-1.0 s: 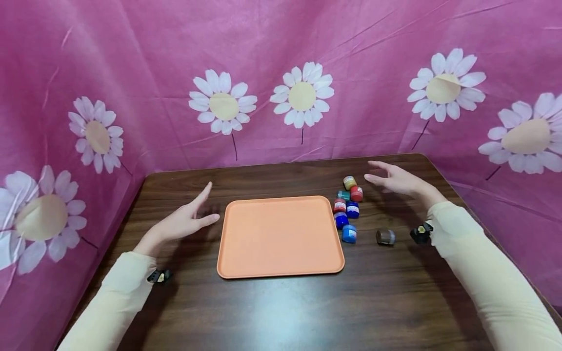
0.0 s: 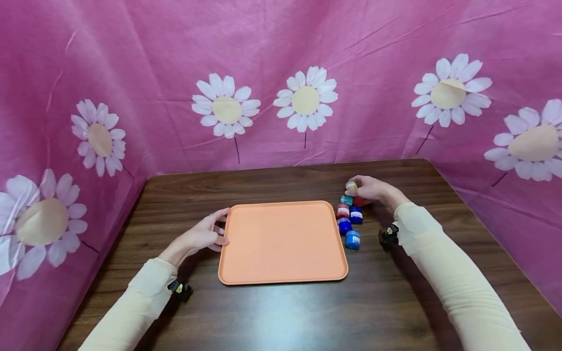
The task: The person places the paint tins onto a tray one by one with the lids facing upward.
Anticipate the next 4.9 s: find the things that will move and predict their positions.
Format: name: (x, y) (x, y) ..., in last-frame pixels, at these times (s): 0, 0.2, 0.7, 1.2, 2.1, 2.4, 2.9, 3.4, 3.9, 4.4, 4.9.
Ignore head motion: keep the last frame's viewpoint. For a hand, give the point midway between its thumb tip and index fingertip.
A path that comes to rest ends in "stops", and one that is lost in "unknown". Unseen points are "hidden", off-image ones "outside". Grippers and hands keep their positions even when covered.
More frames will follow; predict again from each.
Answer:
yellow paint tin: (351, 188) (351, 188) (351, 188) (357, 185) (331, 174) (308, 175) (269, 191) (254, 204) (247, 210) stops
right hand: (354, 190) (354, 190) (354, 190) (360, 186) (333, 173) (310, 175) (275, 192) (258, 205) (250, 211) (247, 212) (244, 212)

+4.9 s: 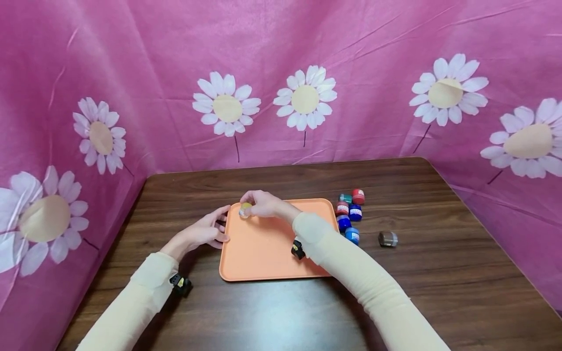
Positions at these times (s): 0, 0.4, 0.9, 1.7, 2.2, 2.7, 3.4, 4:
right hand: (245, 210) (243, 211) (242, 214) (251, 207) (296, 183) (333, 180) (363, 197) (366, 204)

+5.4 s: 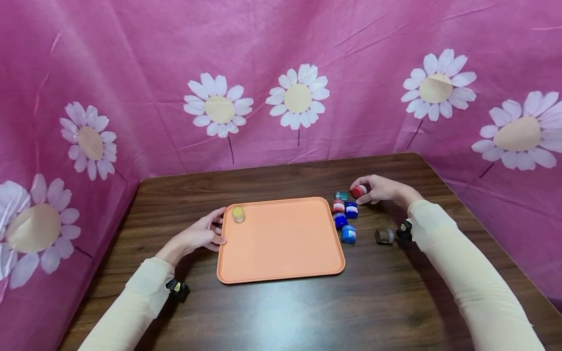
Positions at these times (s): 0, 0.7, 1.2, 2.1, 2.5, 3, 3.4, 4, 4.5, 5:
red paint tin: (359, 191) (361, 182) (356, 180) (328, 180) (313, 184) (293, 191) (276, 197) (264, 207) stops
right hand: (361, 198) (363, 187) (358, 185) (330, 185) (314, 190) (294, 196) (276, 203) (264, 213) stops

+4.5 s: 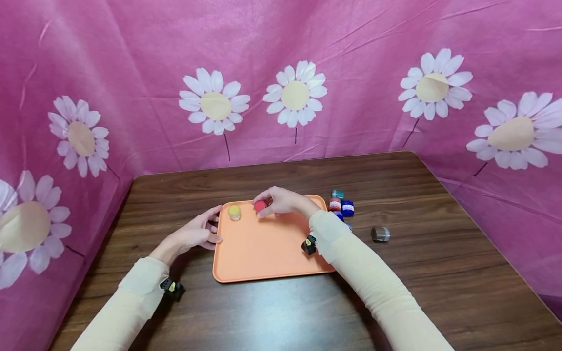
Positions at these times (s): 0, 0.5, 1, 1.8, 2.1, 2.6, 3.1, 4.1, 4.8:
right hand: (259, 213) (259, 213) (261, 213) (261, 214) (260, 213) (260, 213) (276, 202) (336, 194) (343, 193)

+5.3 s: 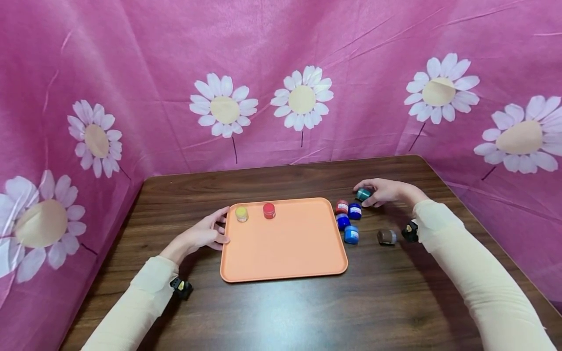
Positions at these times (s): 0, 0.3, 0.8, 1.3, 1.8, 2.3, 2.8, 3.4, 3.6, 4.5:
teal green paint tin: (364, 194) (364, 195) (364, 194) (360, 188) (337, 180) (315, 191) (303, 203) (297, 205) stops
right hand: (366, 199) (368, 200) (367, 200) (364, 192) (340, 185) (317, 197) (306, 210) (299, 212) (299, 214) (301, 218)

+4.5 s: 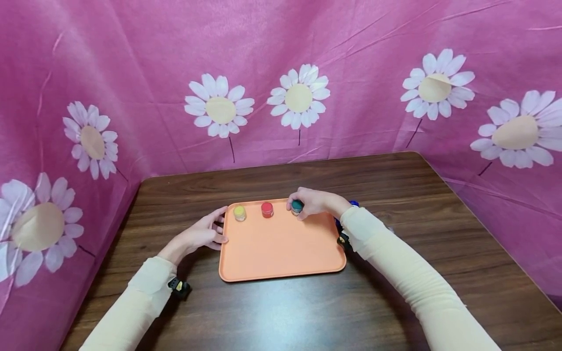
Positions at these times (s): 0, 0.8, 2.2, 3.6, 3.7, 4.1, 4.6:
right hand: (300, 217) (302, 218) (382, 228) (385, 239) (385, 239) (388, 237) (389, 232)

